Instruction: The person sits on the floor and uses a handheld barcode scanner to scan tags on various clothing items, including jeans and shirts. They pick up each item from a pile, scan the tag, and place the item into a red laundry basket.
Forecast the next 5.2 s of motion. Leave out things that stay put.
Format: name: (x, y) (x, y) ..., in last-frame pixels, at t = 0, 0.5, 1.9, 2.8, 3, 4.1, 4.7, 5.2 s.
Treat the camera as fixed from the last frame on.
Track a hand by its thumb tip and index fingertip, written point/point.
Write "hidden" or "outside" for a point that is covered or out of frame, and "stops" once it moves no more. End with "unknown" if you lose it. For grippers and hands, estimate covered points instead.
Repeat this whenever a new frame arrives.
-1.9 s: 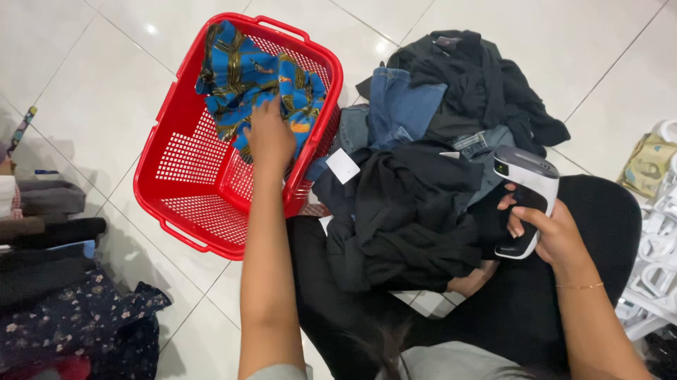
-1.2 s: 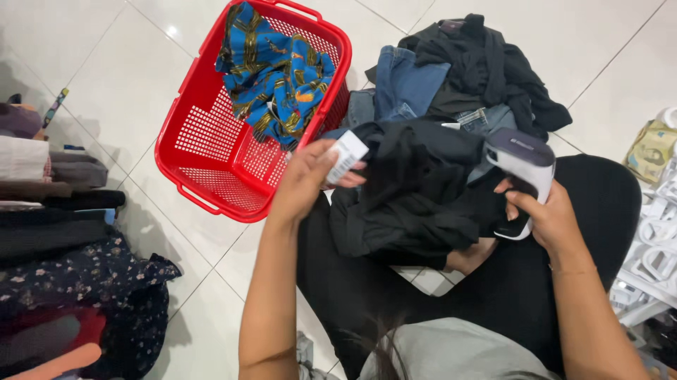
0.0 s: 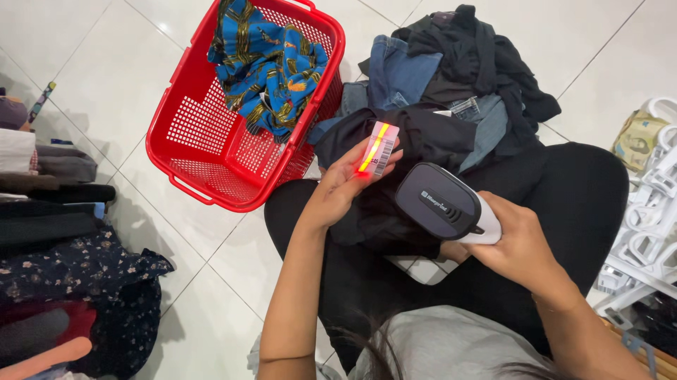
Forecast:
handheld barcode scanner: (447, 206) (464, 200) (536, 160) (526, 159) stops
black garment with straps: (386, 190) (382, 187) (397, 180) (270, 84) (245, 65) (252, 63) stops
dark garment with white lettering: (439, 134) (439, 134) (439, 134) (375, 111) (364, 107) (420, 185) (417, 191) (398, 183)
left hand: (374, 174)/(381, 134) (349, 149)/(358, 141) (364, 207)/(342, 170) unknown
right hand: (458, 234)/(464, 203) (477, 228)/(478, 202) (514, 176)/(519, 158) (509, 177)/(512, 157) stops

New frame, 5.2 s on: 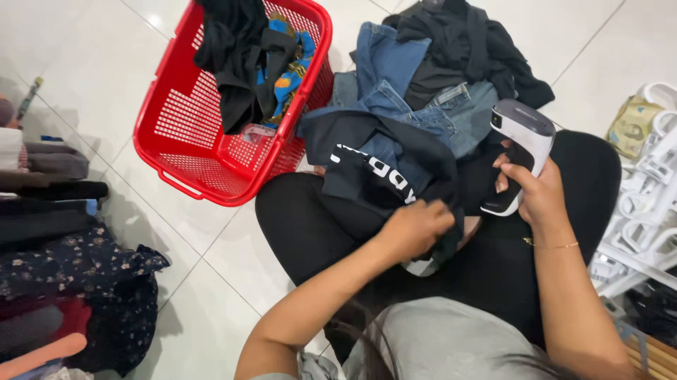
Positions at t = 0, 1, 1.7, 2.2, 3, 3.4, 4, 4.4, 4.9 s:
handheld barcode scanner: (520, 148) (506, 150) (433, 165) (438, 169) (450, 178) (473, 170) (504, 149) (513, 145) (511, 150)
dark garment with white lettering: (391, 174) (360, 120) (355, 113) (357, 114) (358, 122) (363, 135) (349, 154) (216, 111) (202, 104)
left hand: (433, 228)/(441, 225) (402, 126)/(383, 126) (375, 132)/(374, 136) (372, 133)/(376, 139) (395, 100)/(357, 77) (349, 112)/(359, 57) (336, 175)/(342, 162) (197, 109)/(170, 109) (222, 118)/(191, 92)
right hand: (503, 165)/(506, 143) (490, 170)/(492, 154) (440, 196)/(450, 163) (447, 200)/(455, 173) (459, 208)/(467, 179) (481, 203)/(480, 173) (491, 175)/(494, 172) stops

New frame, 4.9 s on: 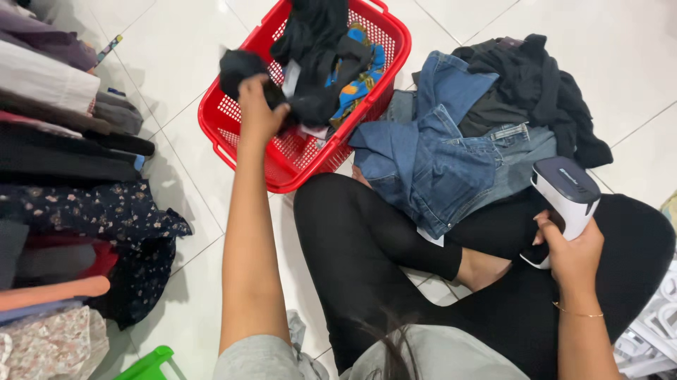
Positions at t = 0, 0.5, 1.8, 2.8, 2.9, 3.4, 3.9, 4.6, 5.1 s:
handheld barcode scanner: (566, 201) (563, 200) (547, 198) (503, 194) (505, 195) (510, 202) (514, 209) (639, 201) (633, 202)
dark garment with white lettering: (273, 90) (314, 128) stops
dark blue jeans: (428, 150) (428, 150) (457, 152) (449, 150) (449, 151) (448, 151) (447, 153) (445, 155) (445, 133)
left hand: (287, 107)/(266, 77) (348, 122)/(354, 103) (445, 139)/(449, 110) (443, 144)/(445, 117) (443, 145)/(445, 117) (441, 144)/(445, 117) (444, 145)/(425, 108) (424, 235)/(457, 184) (425, 129)/(403, 106)
right hand: (541, 218)/(544, 216) (541, 219)/(546, 219) (523, 224)/(534, 218) (502, 230)/(518, 202) (504, 232)/(520, 204) (511, 238)/(527, 211) (517, 246)/(530, 216) (603, 215)/(612, 198) (602, 215)/(611, 195)

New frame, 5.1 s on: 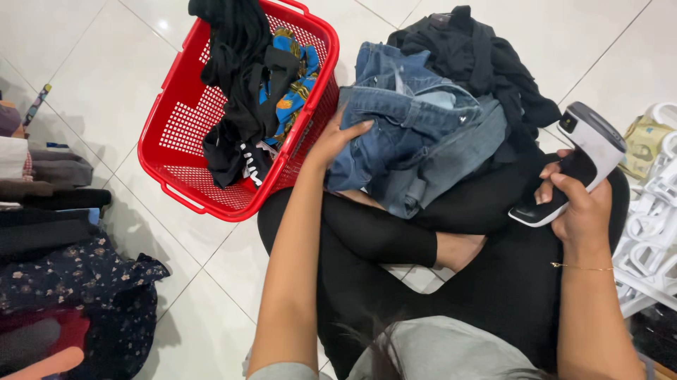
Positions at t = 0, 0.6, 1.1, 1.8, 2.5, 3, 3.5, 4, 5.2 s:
handheld barcode scanner: (580, 158) (574, 155) (573, 158) (573, 160) (569, 160) (444, 196) (424, 202) (429, 208) (469, 188)
dark blue jeans: (389, 125) (375, 133) (176, 89) (224, 133) stops
charcoal gray garment: (450, 65) (450, 65) (450, 65) (450, 65) (450, 65) (450, 65) (450, 65) (450, 65) (421, 81)
left hand: (370, 125)/(346, 103) (346, 151)/(343, 133) (151, 107)/(138, 88) (268, 146)/(248, 119) (376, 171)/(377, 166) (376, 162)/(386, 138) (378, 163)/(386, 138) (374, 160)/(383, 137) (405, 129)/(373, 95)
right hand: (554, 177)/(559, 155) (549, 174)/(553, 152) (549, 177)/(554, 155) (547, 178)/(553, 156) (542, 179)/(548, 157) (450, 226)/(453, 206) (433, 230)/(440, 201) (441, 236)/(446, 213) (467, 211)/(467, 203)

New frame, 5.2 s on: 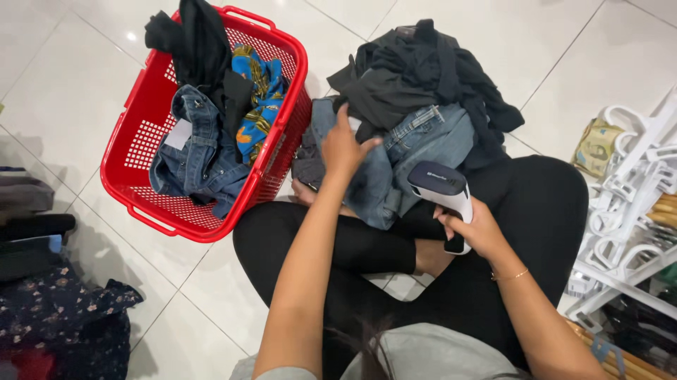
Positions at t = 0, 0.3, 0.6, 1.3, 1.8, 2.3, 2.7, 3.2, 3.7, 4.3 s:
handheld barcode scanner: (441, 196) (442, 196) (444, 195) (444, 195) (443, 196) (443, 196) (443, 196) (442, 197) (457, 193) (485, 181)
charcoal gray garment: (386, 97) (366, 117) (333, 149) (344, 174) (196, 178) (169, 172) (178, 163) (188, 172) stops
plain black garment: (457, 76) (457, 76) (457, 76) (457, 76) (457, 76) (457, 76) (457, 76) (458, 76) (444, 93) (417, 146)
left hand: (377, 141)/(344, 109) (333, 161)/(319, 146) (270, 188)/(256, 170) (357, 179)/(334, 162) (166, 159)/(122, 146) (221, 183)/(196, 177) (230, 158)/(220, 160) (421, 91)/(450, 62) (394, 148)/(403, 129) (399, 233)/(401, 213)
right hand: (441, 219)/(440, 211) (441, 219)/(440, 211) (441, 217)/(440, 209) (440, 219)/(440, 210) (437, 219)/(436, 211) (436, 219)/(436, 211) (439, 219)/(439, 210) (438, 219)/(440, 208) (448, 213)/(453, 200) (467, 202)/(469, 181)

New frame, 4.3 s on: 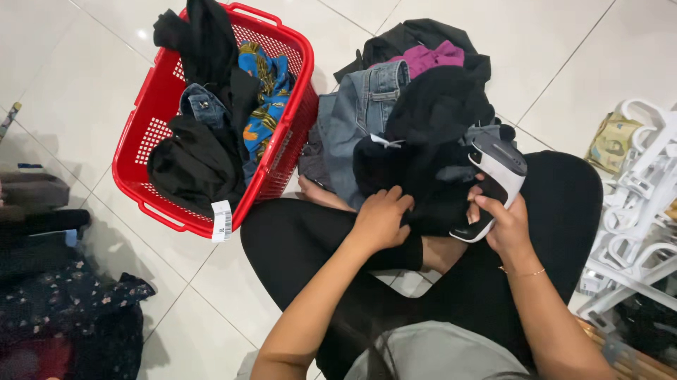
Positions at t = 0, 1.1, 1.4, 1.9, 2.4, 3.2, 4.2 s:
handheld barcode scanner: (495, 177) (456, 143) (471, 132) (465, 135) (441, 188) (435, 198) (496, 179)
left hand: (407, 231)/(408, 210) (398, 152)/(394, 139) (414, 153)/(397, 150) (389, 147)/(381, 153) (381, 156)/(367, 126) (382, 156)/(367, 124) (345, 148)/(343, 136)
right hand: (477, 200)/(479, 178) (437, 167)/(449, 140) (447, 156)/(459, 131) (443, 156)/(453, 130) (438, 226)/(448, 198) (436, 231)/(440, 205) (483, 213)/(497, 196)

